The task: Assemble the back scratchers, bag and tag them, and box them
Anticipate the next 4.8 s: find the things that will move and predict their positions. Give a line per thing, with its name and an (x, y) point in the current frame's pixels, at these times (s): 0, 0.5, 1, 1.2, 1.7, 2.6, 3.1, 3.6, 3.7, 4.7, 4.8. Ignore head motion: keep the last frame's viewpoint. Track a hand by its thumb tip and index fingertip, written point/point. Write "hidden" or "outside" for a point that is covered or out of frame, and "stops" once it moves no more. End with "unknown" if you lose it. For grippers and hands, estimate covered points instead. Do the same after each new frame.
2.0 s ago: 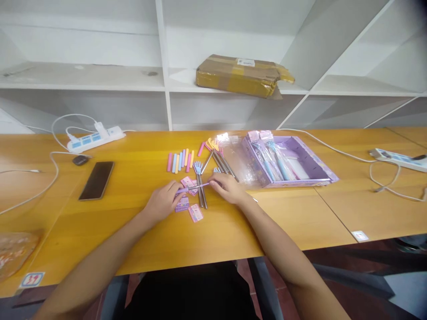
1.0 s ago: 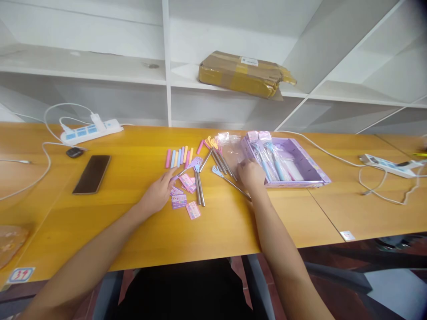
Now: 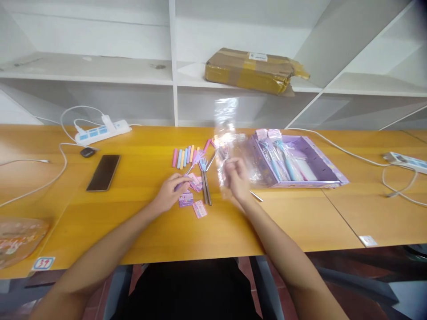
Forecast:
purple back scratcher: (189, 172) (203, 182) (217, 176) (206, 180) (205, 181) (189, 177) (184, 179) (179, 177) (178, 176) (172, 183) (171, 184)
clear plastic bag: (227, 149) (192, 176) (149, 158) (146, 158) (153, 160) (142, 156) (153, 165) (153, 163) (152, 163) (153, 180) (156, 180)
left hand: (189, 184)/(194, 181) (201, 201)/(199, 204) (168, 166)/(167, 171) (165, 164)/(164, 170) (170, 167)/(169, 171) (169, 168)/(168, 167) (184, 181)/(184, 182) (174, 171)/(173, 173) (174, 171)/(172, 173) (187, 184)/(186, 183) (189, 187)/(188, 184)
right hand: (229, 163)/(229, 166) (202, 184)/(200, 185) (218, 177)/(210, 183) (208, 183)/(203, 184) (207, 186)/(203, 184) (204, 187)/(203, 189) (200, 191)/(199, 192) (201, 192)/(203, 189) (201, 193)/(203, 189) (202, 189)/(206, 188) (201, 190)/(206, 188)

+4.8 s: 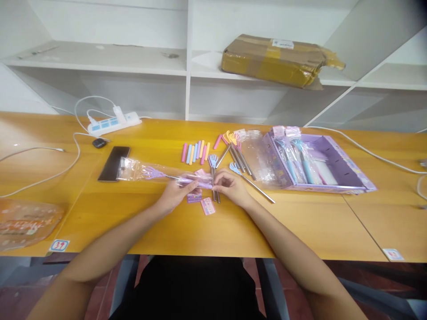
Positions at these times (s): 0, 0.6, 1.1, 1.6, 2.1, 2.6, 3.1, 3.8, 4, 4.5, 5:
purple back scratcher: (179, 179) (177, 169) (186, 174) (188, 175) (189, 176) (199, 178) (207, 215) (197, 238) (197, 239) (199, 241) (202, 242)
clear plastic bag: (165, 174) (172, 168) (182, 170) (183, 169) (186, 169) (197, 170) (205, 220) (197, 237) (197, 238) (199, 239) (202, 240)
pink paper tag: (208, 206) (208, 206) (208, 206) (208, 206) (208, 206) (208, 206) (208, 206) (208, 206) (209, 205) (213, 193) (211, 181)
left hand: (198, 183)/(197, 180) (193, 174)/(188, 173) (203, 189)/(199, 183) (208, 201)/(207, 189) (209, 204)/(207, 197) (205, 206)/(205, 200) (207, 210)/(210, 206) (196, 179)/(195, 180) (197, 180)/(194, 183) (196, 179)/(195, 178) (203, 189)/(203, 186)
right hand: (211, 187)/(215, 185) (216, 185)/(210, 186) (212, 197)/(210, 197) (210, 192)/(210, 190) (208, 197)/(214, 202) (212, 204)/(213, 213) (210, 197)/(207, 194) (211, 195)/(210, 193) (211, 207)/(209, 194) (213, 190)/(213, 188) (213, 187)/(213, 177)

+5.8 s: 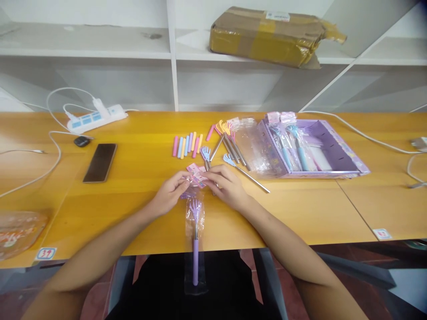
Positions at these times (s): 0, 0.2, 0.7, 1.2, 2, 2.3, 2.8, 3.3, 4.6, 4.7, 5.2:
purple back scratcher: (195, 241) (195, 241) (195, 240) (196, 242) (196, 242) (197, 240) (198, 239) (197, 240) (208, 174) (227, 149) (306, 142)
clear plastic bag: (195, 237) (195, 237) (195, 238) (196, 240) (196, 241) (197, 239) (198, 238) (197, 238) (201, 164) (224, 140) (306, 137)
pink paper tag: (198, 180) (198, 179) (196, 183) (198, 184) (195, 186) (195, 187) (195, 186) (197, 187) (181, 136) (214, 108) (306, 109)
left hand: (191, 182)/(196, 178) (193, 184)/(196, 178) (193, 184)/(196, 179) (194, 186)/(196, 182) (199, 190)/(199, 187) (198, 190)/(198, 190) (198, 191)/(198, 192) (197, 191)/(197, 195) (181, 172)/(180, 165) (179, 171)/(181, 167) (173, 165)/(173, 163)
right hand: (207, 182)/(200, 172) (206, 183)/(200, 174) (204, 188)/(198, 182) (202, 185)/(200, 185) (201, 186)/(197, 186) (205, 185)/(203, 185) (204, 191)/(201, 193) (197, 194)/(194, 183) (208, 187)/(209, 189) (226, 164)/(227, 171) (305, 146)/(303, 145)

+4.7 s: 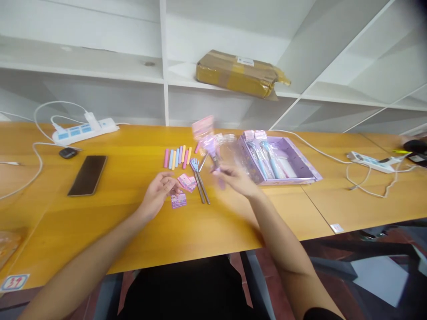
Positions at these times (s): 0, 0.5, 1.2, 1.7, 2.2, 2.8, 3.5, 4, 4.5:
purple back scratcher: (215, 160) (277, 155) hidden hidden hidden hidden hidden hidden hidden
clear plastic bag: (212, 153) (276, 151) hidden hidden hidden hidden hidden hidden hidden
pink paper tag: (203, 126) (273, 129) hidden hidden hidden hidden hidden hidden hidden
pink handle grip: (167, 158) (167, 158) (167, 158) (163, 163) (157, 168) (174, 179) (180, 186) (179, 185) (171, 180)
telescopic metal rod with pink claw: hidden hidden hidden hidden (223, 160) (235, 156) (210, 175) (212, 175) (202, 171)
left hand: (174, 180)/(174, 176) (167, 174)/(167, 173) (164, 173)/(167, 165) (164, 171)/(167, 165) (152, 173)/(155, 168) (173, 181)/(177, 176) (178, 189)/(184, 181) (175, 190)/(183, 183) (173, 184)/(176, 177)
right hand: (214, 173)/(216, 180) (276, 158)/(275, 157) (263, 154)/(258, 151) (223, 162)/(220, 162) (226, 164)/(225, 163) (241, 145)/(240, 153) (212, 167)/(206, 174) (210, 171)/(200, 177) (223, 159)/(220, 161)

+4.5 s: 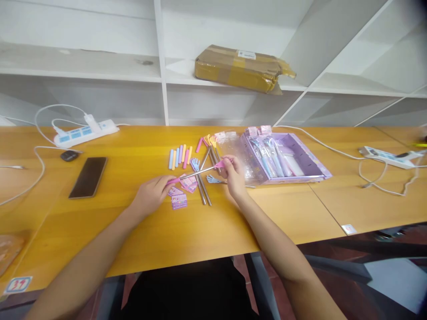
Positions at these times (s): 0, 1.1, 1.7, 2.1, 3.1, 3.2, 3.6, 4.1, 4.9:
pink handle grip: (172, 181) (177, 195) (169, 183) (175, 189) (79, 219) (87, 229) (106, 230) (122, 228) (173, 228)
telescopic metal rod with pink claw: (203, 172) (198, 188) (190, 179) (190, 187) (197, 205) (205, 214) (215, 217) (220, 215) (191, 225)
left hand: (174, 185)/(176, 179) (180, 195)/(180, 194) (174, 185)/(177, 182) (179, 192)/(181, 188) (102, 216)/(108, 213) (94, 223)/(98, 218) (100, 234)/(101, 227) (118, 231)/(119, 231) (171, 229)/(163, 232)
right hand: (225, 159)/(222, 160) (208, 182)/(206, 184) (198, 181)/(196, 176) (192, 188)/(188, 183) (269, 204)/(258, 202) unknown

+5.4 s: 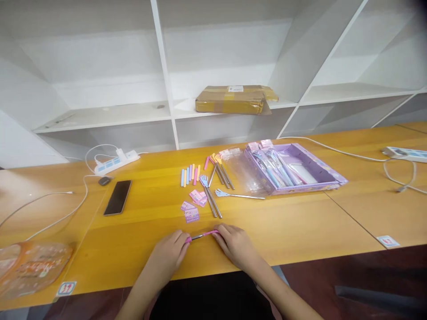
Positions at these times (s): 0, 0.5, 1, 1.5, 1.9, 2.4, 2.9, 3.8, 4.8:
pink handle grip: (187, 240) (187, 243) (136, 242) (137, 236) (146, 241) (195, 233) (191, 230) (144, 230) (146, 238)
telescopic metal rod with pink claw: (203, 235) (202, 240) (220, 228) (219, 224) (226, 223) (215, 224) (208, 226) (231, 221) (236, 222)
left hand: (188, 243)/(190, 242) (191, 243)/(193, 241) (135, 242)/(137, 240) (138, 239)/(140, 233) (142, 245)/(145, 240) (196, 235)/(198, 229) (191, 236)/(191, 233) (144, 233)/(144, 234) (143, 244)/(149, 236)
right hand: (215, 234)/(215, 234) (214, 239)/(210, 239) (295, 220)/(288, 218) (295, 217)/(291, 218) (303, 211)/(301, 214) (226, 221)/(223, 223) (221, 226)/(221, 232) (313, 215)/(316, 223) (314, 213)/(321, 206)

